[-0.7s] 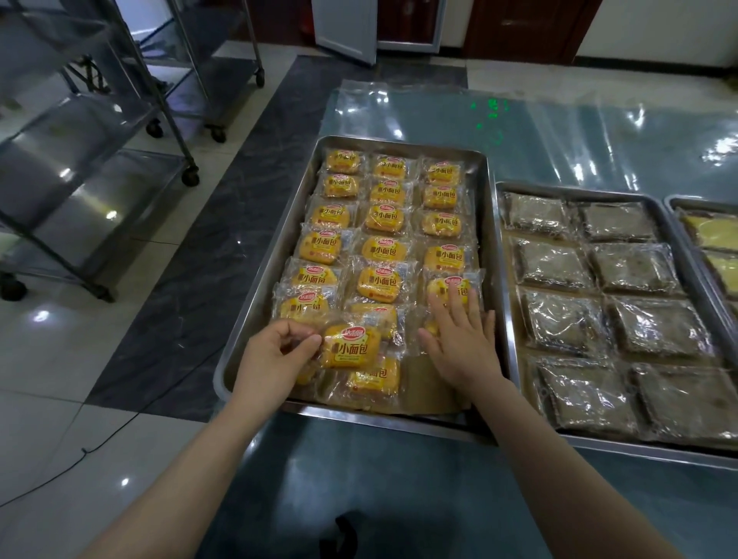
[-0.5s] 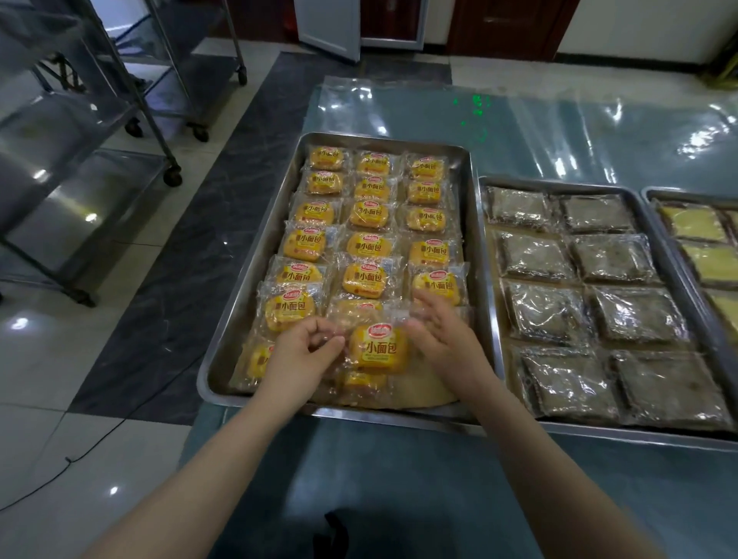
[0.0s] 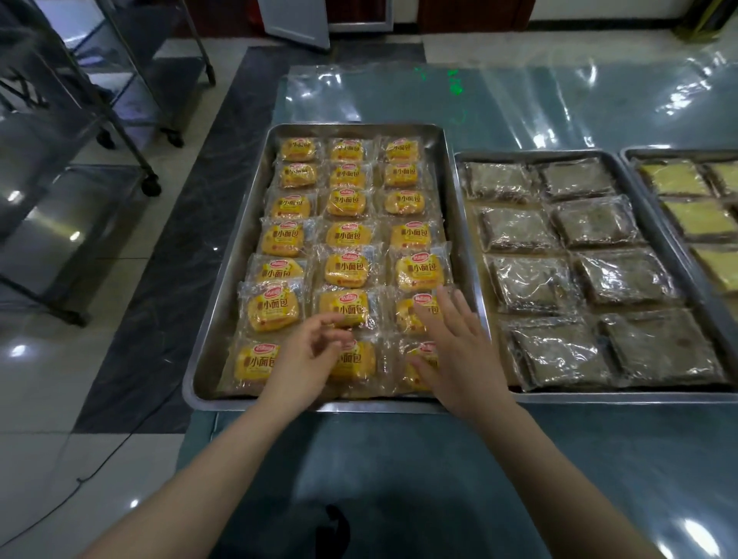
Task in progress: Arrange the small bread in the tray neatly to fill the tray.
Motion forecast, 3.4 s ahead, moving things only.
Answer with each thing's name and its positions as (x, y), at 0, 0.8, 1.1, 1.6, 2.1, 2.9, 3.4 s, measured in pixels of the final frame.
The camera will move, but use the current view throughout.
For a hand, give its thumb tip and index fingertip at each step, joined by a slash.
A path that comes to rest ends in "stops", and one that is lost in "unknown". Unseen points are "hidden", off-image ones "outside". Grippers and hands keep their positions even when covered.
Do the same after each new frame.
left hand: (343, 338)/(348, 314) (385, 338)/(377, 296) (381, 309)/(375, 271) (377, 287)/(370, 258) (331, 289)/(323, 247) (295, 325)/(282, 279) (309, 250)/(300, 220)
right hand: (408, 354)/(417, 301) (382, 348)/(395, 289) (401, 295)/(398, 251) (389, 287)/(394, 254) (374, 275)/(379, 239) (307, 294)/(287, 259) (382, 247)/(390, 224)

